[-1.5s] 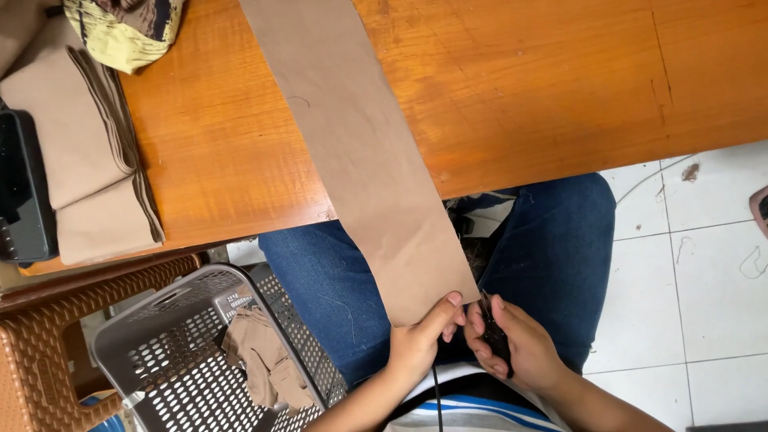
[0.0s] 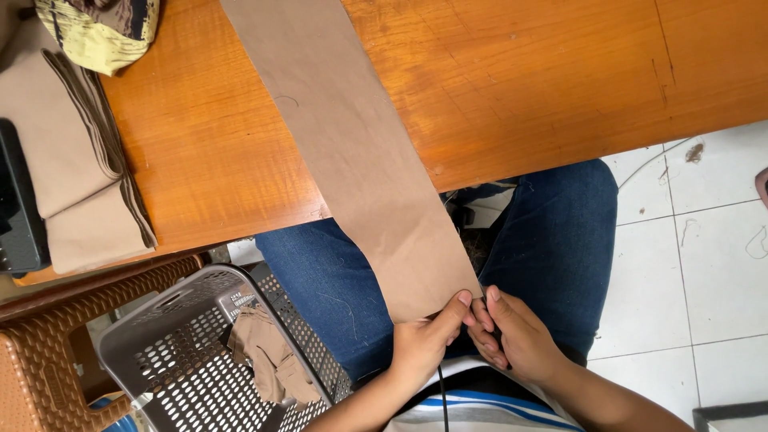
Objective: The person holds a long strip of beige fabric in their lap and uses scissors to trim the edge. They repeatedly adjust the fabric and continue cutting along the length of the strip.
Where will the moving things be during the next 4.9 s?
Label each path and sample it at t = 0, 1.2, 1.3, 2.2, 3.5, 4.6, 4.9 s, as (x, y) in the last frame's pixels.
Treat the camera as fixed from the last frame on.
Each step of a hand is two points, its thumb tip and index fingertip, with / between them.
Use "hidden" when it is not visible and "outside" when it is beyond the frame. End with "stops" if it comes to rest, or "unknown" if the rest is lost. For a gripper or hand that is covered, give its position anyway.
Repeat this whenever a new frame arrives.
small black scissors: (493, 326) (492, 322) (492, 321) (500, 294) (491, 313) stops
left hand: (464, 294)/(464, 322) (463, 295)/(454, 323) (463, 294)/(454, 323) (459, 306)/(458, 345) (469, 295)/(460, 290) (471, 294)/(465, 294) (471, 293)/(466, 307)
right hand: (491, 287)/(488, 330) (493, 287)/(485, 329) (491, 285)/(484, 327) (474, 291)/(478, 302) (495, 299)/(458, 295) (485, 287)/(459, 332) (484, 283)/(464, 327)

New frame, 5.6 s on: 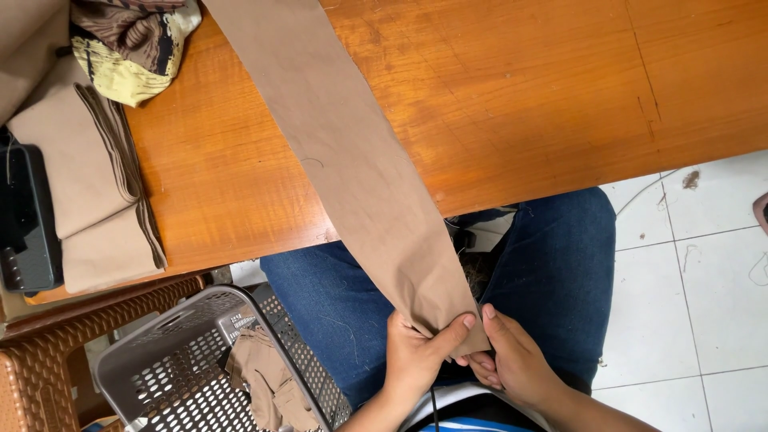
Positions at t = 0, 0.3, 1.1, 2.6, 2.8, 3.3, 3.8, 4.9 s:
left hand: (471, 317)/(463, 312) (470, 315)/(463, 315) (473, 319)/(465, 318) (472, 318)/(466, 316) (473, 320)/(467, 319) (473, 320)/(468, 325) stops
right hand: (484, 304)/(475, 366) (485, 303)/(475, 364) (483, 300)/(469, 363) (488, 311)/(479, 353) (487, 311)/(476, 358) (485, 305)/(462, 360) (484, 304)/(458, 363) (480, 295)/(457, 338)

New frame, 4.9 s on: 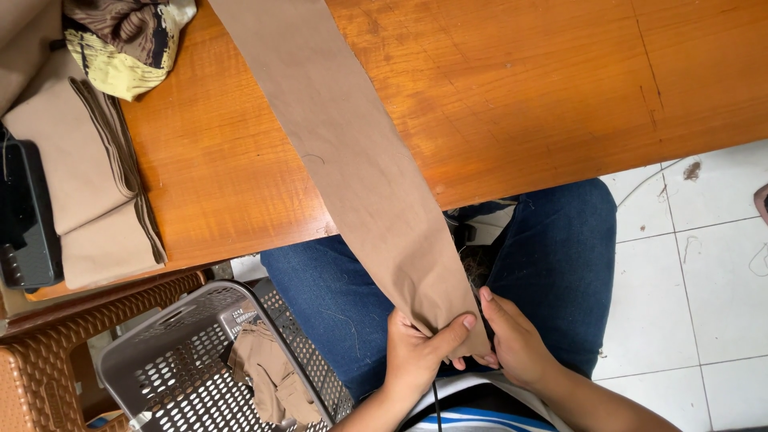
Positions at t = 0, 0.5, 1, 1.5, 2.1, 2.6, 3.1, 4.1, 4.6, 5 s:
small black scissors: (486, 324) (486, 324) (485, 323) (485, 323) (482, 321) (483, 321) (483, 321) hidden hidden (487, 292)
left hand: (474, 318)/(468, 318) (475, 317)/(468, 307) (478, 317)/(468, 309) (463, 308)/(466, 324) (464, 313)/(466, 331) (465, 317)/(464, 323) (468, 318)/(473, 333) (465, 320)/(465, 316) (467, 322)/(468, 324) (451, 333)/(441, 275)
right hand: (480, 288)/(457, 331) (481, 289)/(460, 332) (483, 290)/(461, 334) (479, 285)/(450, 340) (478, 285)/(438, 314) (479, 288)/(436, 318) (481, 285)/(439, 319) (477, 281)/(436, 306) (478, 281)/(436, 311) (464, 302)/(459, 308)

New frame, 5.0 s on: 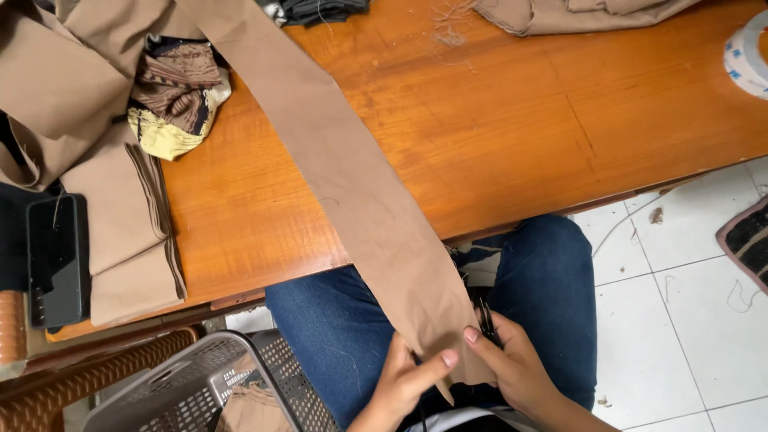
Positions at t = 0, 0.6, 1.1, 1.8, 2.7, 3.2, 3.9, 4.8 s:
long beige fabric strip: (374, 206) (363, 183) (370, 182) (275, 127) (243, 123) (256, 110) stops
small black scissors: (486, 323) (496, 329) (480, 318) (386, 238) (376, 220) (364, 211) hidden hidden
left hand: (455, 352)/(446, 303) (437, 313)/(431, 285) (420, 290)/(418, 274) (271, 219)/(284, 187) (311, 207)/(310, 188) (320, 197)/(304, 185) (326, 203)/(305, 183) (327, 201)/(308, 182)
right hand: (465, 330)/(460, 337) (468, 333)/(477, 342) (450, 321)/(460, 335) (360, 246)/(371, 255) (376, 192)/(350, 220) (364, 192)/(326, 188) (352, 190)/(315, 197) (353, 190)/(318, 202)

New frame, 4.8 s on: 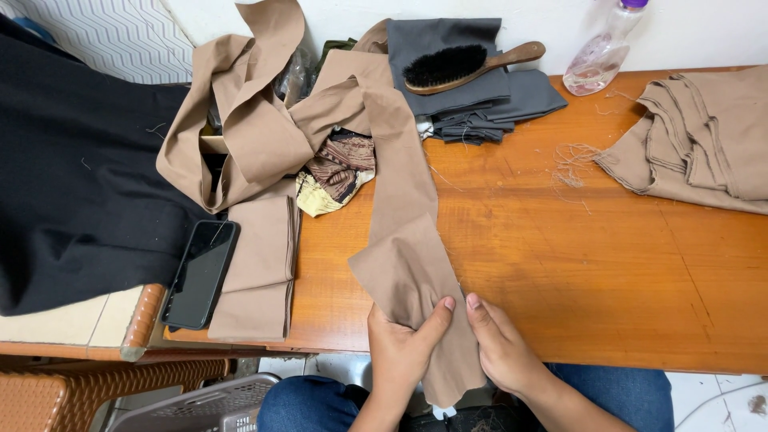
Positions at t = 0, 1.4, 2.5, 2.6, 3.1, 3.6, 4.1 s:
small black scissors: hidden hidden (486, 309) (492, 302) (494, 299) (499, 297) (493, 307)
left hand: (450, 301)/(431, 280) (450, 301)/(435, 284) (457, 308)/(444, 292) (456, 309)/(442, 291) (459, 309)/(446, 289) (459, 310)/(447, 288) (452, 307)/(438, 291)
right hand: (470, 294)/(427, 297) (471, 293)/(427, 295) (486, 292)/(464, 294) (472, 299)/(466, 295) (470, 297)/(472, 299) (479, 288)/(476, 294) (501, 278)/(469, 301)

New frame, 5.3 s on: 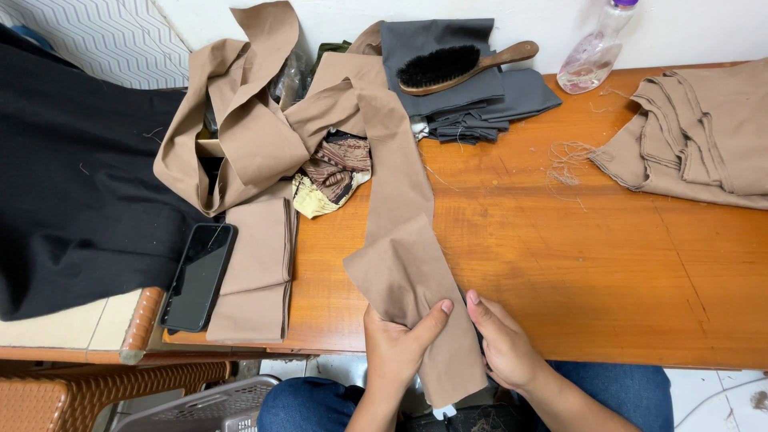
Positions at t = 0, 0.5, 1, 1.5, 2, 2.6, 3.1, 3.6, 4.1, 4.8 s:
left hand: (446, 303)/(432, 283) (447, 302)/(435, 282) (449, 303)/(435, 283) (449, 304)/(435, 284) (453, 304)/(439, 286) (454, 306)/(439, 285) (459, 308)/(444, 287) (458, 309)/(444, 288) (462, 311)/(448, 281) (464, 312)/(447, 284)
right hand: (470, 290)/(424, 297) (474, 289)/(439, 305) (472, 290)/(428, 294) (470, 290)/(425, 294) (474, 288)/(431, 295) (472, 288)/(427, 290) (477, 285)/(437, 286) stops

